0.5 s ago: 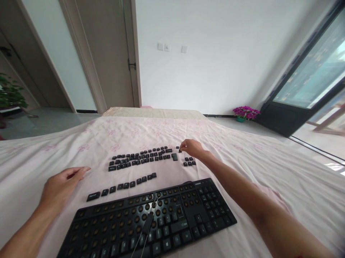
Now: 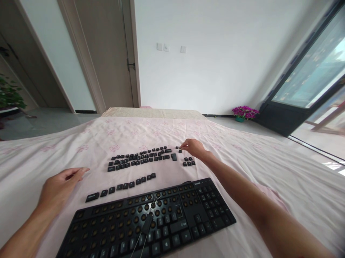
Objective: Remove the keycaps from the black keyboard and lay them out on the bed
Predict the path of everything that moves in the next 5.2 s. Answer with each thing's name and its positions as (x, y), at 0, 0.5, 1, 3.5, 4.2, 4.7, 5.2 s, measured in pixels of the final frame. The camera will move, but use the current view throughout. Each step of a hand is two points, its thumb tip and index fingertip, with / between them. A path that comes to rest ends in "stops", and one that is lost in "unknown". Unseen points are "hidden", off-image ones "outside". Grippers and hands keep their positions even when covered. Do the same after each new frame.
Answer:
small black keycap: (186, 159) (186, 159) (184, 150) stops
small black keycap: (185, 164) (185, 164) (185, 164) (185, 164) (182, 154) stops
small black keycap: (189, 163) (189, 163) (189, 163) (189, 163) (189, 163) (189, 164) (187, 153)
right hand: (183, 148)/(182, 149) (187, 157)/(186, 157) (185, 149)/(185, 150) (186, 164)/(185, 163) (184, 153)/(183, 153) (189, 163)/(188, 161) (187, 151)/(187, 152)

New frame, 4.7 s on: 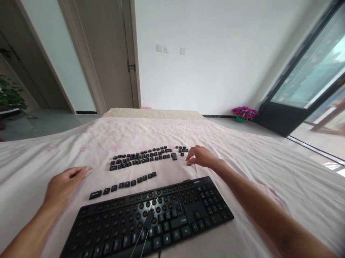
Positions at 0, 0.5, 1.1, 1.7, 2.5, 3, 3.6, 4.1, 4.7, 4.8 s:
wide black keycap: (95, 194) (95, 194) (95, 194) (95, 194) (95, 194) (95, 194) (92, 195) (111, 173) stops
small black keycap: (189, 163) (187, 152) (186, 153) (186, 153) (186, 153) (186, 153) hidden hidden hidden hidden
small black keycap: (193, 162) (193, 162) (193, 162) (192, 154) (189, 153) stops
left hand: (90, 169)/(87, 170) (90, 168)/(87, 170) (90, 169)/(87, 170) (90, 169)/(86, 170) (90, 169)/(87, 169) (85, 167)/(88, 168) stops
right hand: (188, 162)/(188, 161) (187, 151)/(187, 152) (190, 156)/(190, 155) (193, 154)/(191, 155) (191, 152)/(188, 151) (133, 170)/(132, 171) (94, 192)/(95, 189) (113, 170)/(113, 171) (103, 186)/(107, 184) (101, 192)/(106, 187)

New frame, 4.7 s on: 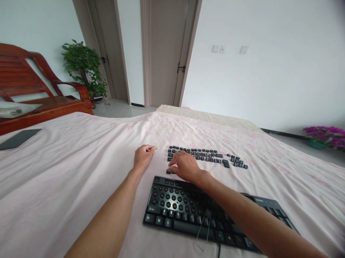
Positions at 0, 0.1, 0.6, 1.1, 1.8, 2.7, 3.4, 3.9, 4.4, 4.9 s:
small black keycap: (168, 171) (168, 172) (176, 159) stops
small black keycap: (174, 172) (174, 172) (174, 172) (174, 172) (174, 172) (181, 160) stops
right hand: (169, 168)/(171, 167) (168, 172)/(170, 170) (179, 157)/(178, 159) (180, 156)/(179, 158) (179, 163)/(179, 164) (184, 158)/(182, 160) (180, 169)/(181, 169) (182, 165)/(181, 165) (180, 164)/(179, 165) (179, 161)/(179, 163)

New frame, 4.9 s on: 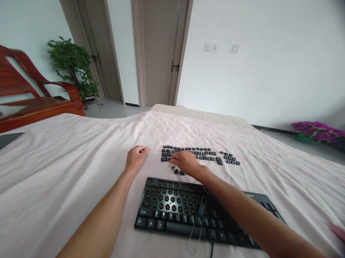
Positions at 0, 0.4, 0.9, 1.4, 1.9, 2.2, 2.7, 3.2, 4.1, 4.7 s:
small black keycap: (173, 168) (173, 169) (180, 159) stops
small black keycap: (176, 171) (176, 171) (176, 171) (176, 171) (176, 171) (176, 171) (176, 171) (176, 171) (176, 169) (183, 159)
right hand: (172, 161)/(172, 163) (176, 167)/(173, 166) (182, 159)/(180, 159) (181, 158)/(179, 159) (207, 148)/(205, 149) (213, 154)/(210, 155) (213, 158)/(209, 157) (204, 160)/(201, 160) (179, 166)/(173, 164) (186, 157)/(181, 155)

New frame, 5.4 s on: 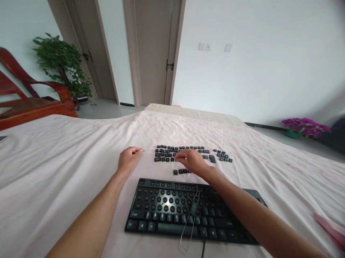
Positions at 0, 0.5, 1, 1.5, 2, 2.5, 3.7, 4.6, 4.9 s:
small black keycap: (175, 172) (176, 170) (182, 159) stops
small black keycap: (181, 171) (181, 171) (181, 171) (181, 171) (181, 172) (186, 158) hidden (185, 159) (185, 159)
small black keycap: (185, 171) (185, 171) (185, 171) (185, 171) (185, 171) (185, 171) (185, 172) (190, 159) (190, 159)
right hand: (178, 159)/(176, 159) (177, 167)/(177, 167) (184, 157)/(182, 158) (184, 156)/(182, 157) (182, 170)/(181, 170) (188, 157)/(187, 158) (186, 171)/(185, 170) (192, 157)/(188, 157) (193, 158)/(191, 159)

